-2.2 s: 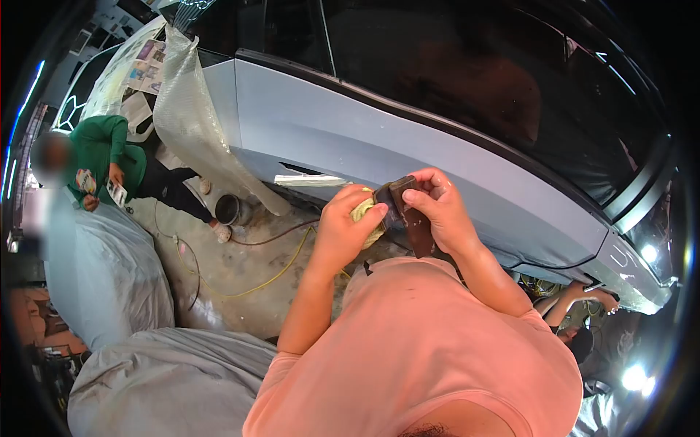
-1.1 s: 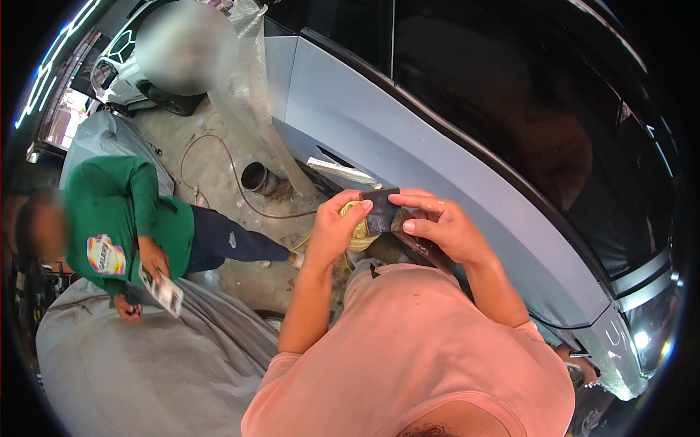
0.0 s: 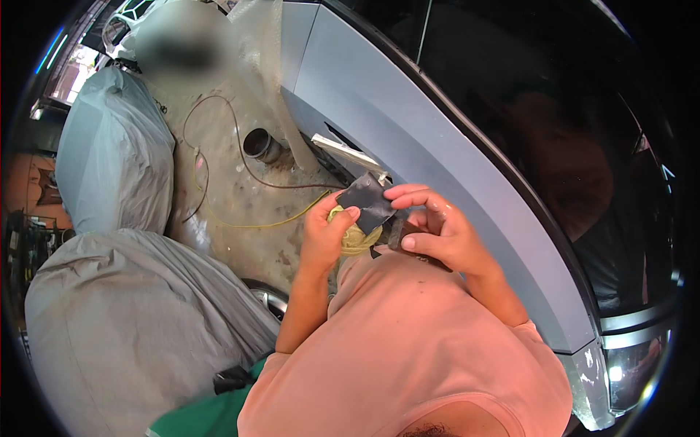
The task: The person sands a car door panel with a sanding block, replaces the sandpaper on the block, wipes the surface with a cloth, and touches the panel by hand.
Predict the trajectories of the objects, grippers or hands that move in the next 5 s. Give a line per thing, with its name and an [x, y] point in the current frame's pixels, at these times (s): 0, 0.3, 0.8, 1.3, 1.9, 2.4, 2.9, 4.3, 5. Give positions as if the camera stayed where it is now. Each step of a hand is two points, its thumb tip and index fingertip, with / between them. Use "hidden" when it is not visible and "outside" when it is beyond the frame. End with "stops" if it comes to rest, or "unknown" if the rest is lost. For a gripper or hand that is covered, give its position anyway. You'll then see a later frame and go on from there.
yellow-green cloth: [354, 234] [343, 243] [357, 230] [345, 224] [296, 221] [281, 223] [269, 244] [369, 244] [447, 229]
brown sanding block: [402, 232] [396, 243] [390, 245] [382, 215] [321, 208] [308, 209] [321, 228] [403, 275] [471, 333]
dark sandpaper sheet: [366, 202] [361, 219] [370, 194] [360, 183] [319, 189] [306, 196] [303, 219] [405, 268] [476, 324]
left hand: [356, 208]/[361, 193] [347, 227]/[354, 209] [362, 228]/[367, 196] [345, 191]/[359, 186] [309, 199]/[323, 198] [294, 204]/[312, 200] [279, 230]/[292, 214] [385, 225]/[395, 177] [452, 205]/[421, 154]
right hand: [404, 242]/[393, 202] [397, 253]/[383, 224] [384, 246]/[380, 206] [372, 205]/[378, 187] [312, 203]/[326, 194] [301, 206]/[314, 199] [312, 226]/[329, 212] [392, 275]/[406, 264] [470, 329]/[476, 320]

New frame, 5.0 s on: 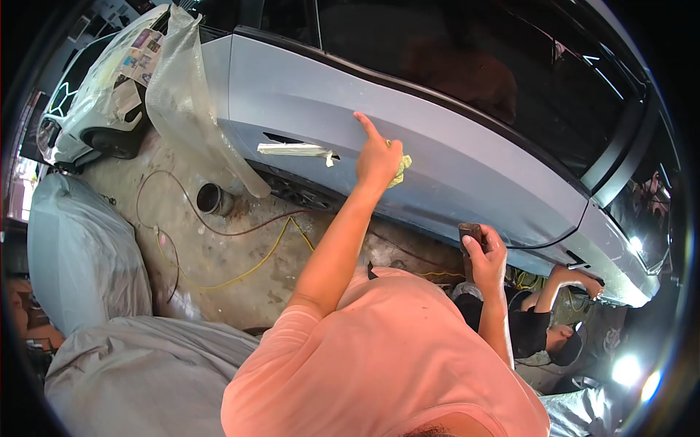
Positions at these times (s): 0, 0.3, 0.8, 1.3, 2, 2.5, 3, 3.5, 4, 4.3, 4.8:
yellow-green cloth: [400, 168] [402, 171] [414, 178] [381, 164] [404, 178] [393, 168] [402, 173] [384, 186] [354, 294] stops
brown sanding block: [470, 243] [473, 243] [470, 247] [466, 247] [465, 242] [467, 244] [465, 243] [436, 184] [372, 129] stops
dark sandpaper sheet: [469, 232] [473, 232] [468, 237] [465, 235] [463, 231] [465, 232] [463, 232] [430, 179] [367, 124] stops
left hand: [394, 145]/[351, 118] [397, 148]/[356, 119] [412, 157]/[372, 124] [374, 140]/[334, 115] [398, 153]/[361, 122] [388, 145]/[349, 117] [397, 149]/[357, 118] [383, 164]/[364, 129] [347, 279]/[359, 281] stops
right hand: [466, 238]/[467, 229] [469, 239]/[471, 230] [466, 244]/[467, 235] [462, 243]/[464, 234] [461, 239]/[463, 230] [463, 240]/[464, 232] [462, 240]/[463, 231] [431, 190]/[437, 177] [374, 132]/[369, 122] [374, 128]/[365, 119] [372, 126]/[363, 120]

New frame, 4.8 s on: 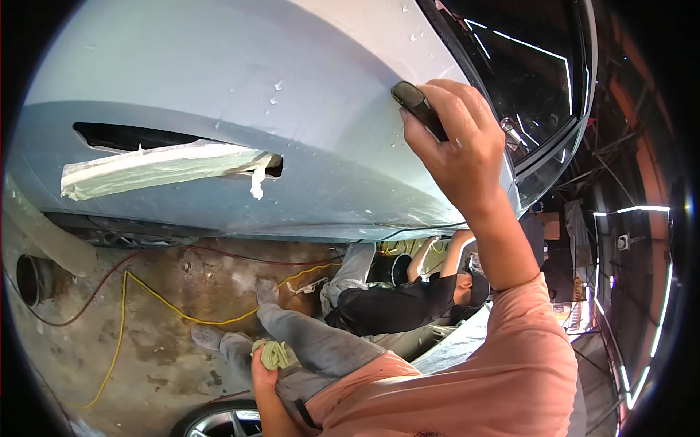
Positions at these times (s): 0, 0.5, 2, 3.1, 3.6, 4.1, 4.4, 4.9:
yellow-green cloth: [275, 355] [277, 355] [474, 3] [475, 1] [480, 4] hidden hidden outside
brown sanding block: [421, 110] [417, 101] [420, 183] [306, 99] [400, 116] [307, 111] [301, 95] [278, 94]
dark sandpaper sheet: [408, 96] [403, 89] [418, 166] [399, 105] [408, 108] [401, 107] [399, 104] [387, 96]
left hand: [260, 345]/[264, 338] [265, 346]/[266, 337] [437, 31]/outside [416, 30]/[424, 34] [429, 37]/[446, 48] outside outside outside
right hand: [410, 109]/[421, 95] [412, 106]/[414, 87] [424, 175]/[413, 167] [402, 91]/[387, 112] [408, 94]/[403, 120] [404, 93]/[384, 119] [400, 90]/[381, 116] [397, 80]/[381, 112]

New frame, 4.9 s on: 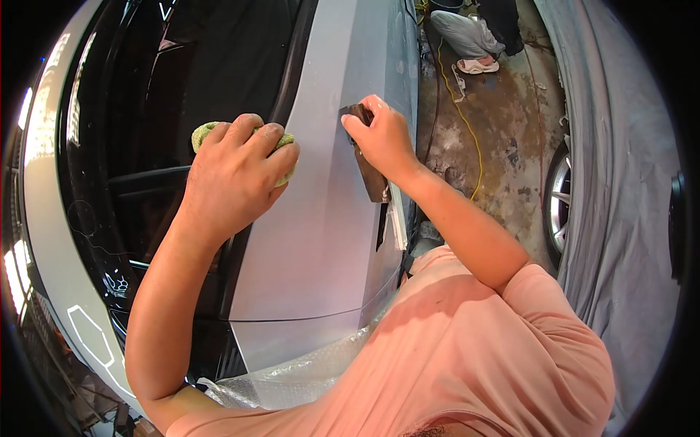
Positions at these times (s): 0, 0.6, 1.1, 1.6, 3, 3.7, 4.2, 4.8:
yellow-green cloth: [208, 135] [210, 137] [213, 136] [214, 137] [218, 140] [226, 140] [235, 139] [235, 139]
brown sanding block: [370, 167] [372, 167] [376, 154] [383, 165] [378, 149] [398, 179] [364, 129] [360, 157]
dark sandpaper sheet: [353, 114] [354, 114] [356, 105] [357, 117] [356, 98] [363, 135] hidden hidden
left hand: [271, 171]/[290, 148] [277, 173]/[289, 153] [274, 173]/[294, 152] [275, 175]/[295, 152] [277, 181]/[300, 158] [280, 181]/[306, 157] stops
right hand: [346, 114]/[360, 112] [348, 114]/[360, 111] [350, 109]/[360, 105] [352, 124]/[361, 119] [352, 102]/[363, 103] [362, 139]/[363, 130] [374, 142]/[355, 93] [373, 166]/[350, 111]

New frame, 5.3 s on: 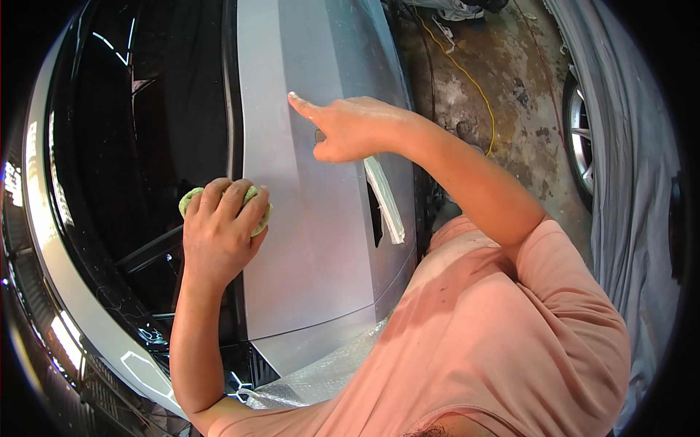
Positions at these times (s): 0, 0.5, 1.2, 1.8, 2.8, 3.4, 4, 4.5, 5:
yellow-green cloth: [194, 201] [193, 201] [193, 200] [193, 201] [190, 202] [190, 202] [190, 202] [190, 202] [171, 197]
brown sanding block: [320, 137] [325, 159] [318, 135] [322, 162] [322, 142] [335, 185] [322, 143] [329, 170] [347, 229]
right hand: [334, 148]/[304, 98] [340, 168]/[304, 116] [332, 146]/[300, 96] [336, 171]/[301, 119] [335, 144]/[284, 107] [346, 185]/[291, 154] [335, 144]/[284, 109] [338, 172]/[293, 136] [363, 235]/[309, 194]

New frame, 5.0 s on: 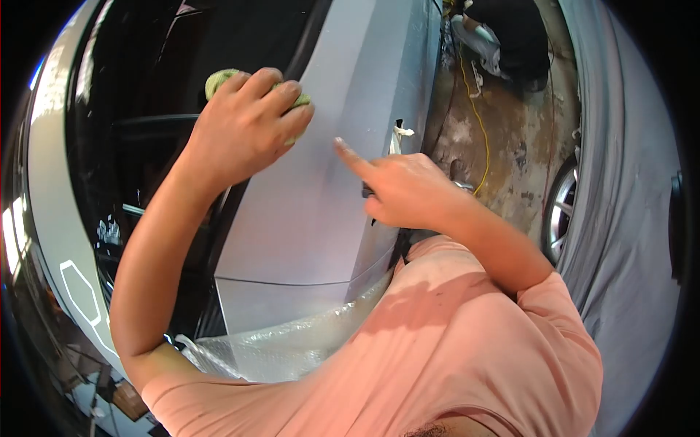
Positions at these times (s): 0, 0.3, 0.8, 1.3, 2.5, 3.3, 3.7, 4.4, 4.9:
yellow-green cloth: [222, 82] [255, 125] [437, 266] [445, 285] [438, 304] [436, 298] [448, 260] [496, 136] [373, 238]
brown sanding block: [367, 190] [433, 213] [435, 247] [420, 273] [431, 294] [437, 281] [492, 277] [573, 183] [539, 195]
dark sandpaper sheet: hidden hidden hidden hidden hidden [435, 280] [477, 266] [571, 167] [532, 179]
left hand: [280, 130]/[301, 108] [254, 172]/[266, 137] [448, 260]/[431, 249] [446, 275]/[440, 273] [435, 296]/[434, 297] [434, 297]/[420, 277] [450, 253]/[441, 235] [509, 127]/[491, 115] [402, 236]/[354, 214]
right hand: [379, 201]/[345, 146] [429, 224]/[409, 174] [432, 262]/[411, 243] [383, 206]/[353, 174] [377, 255]/[355, 242] [442, 293]/[434, 276] [478, 270]/[462, 258] [571, 167]/[562, 159] [534, 186]/[525, 175]

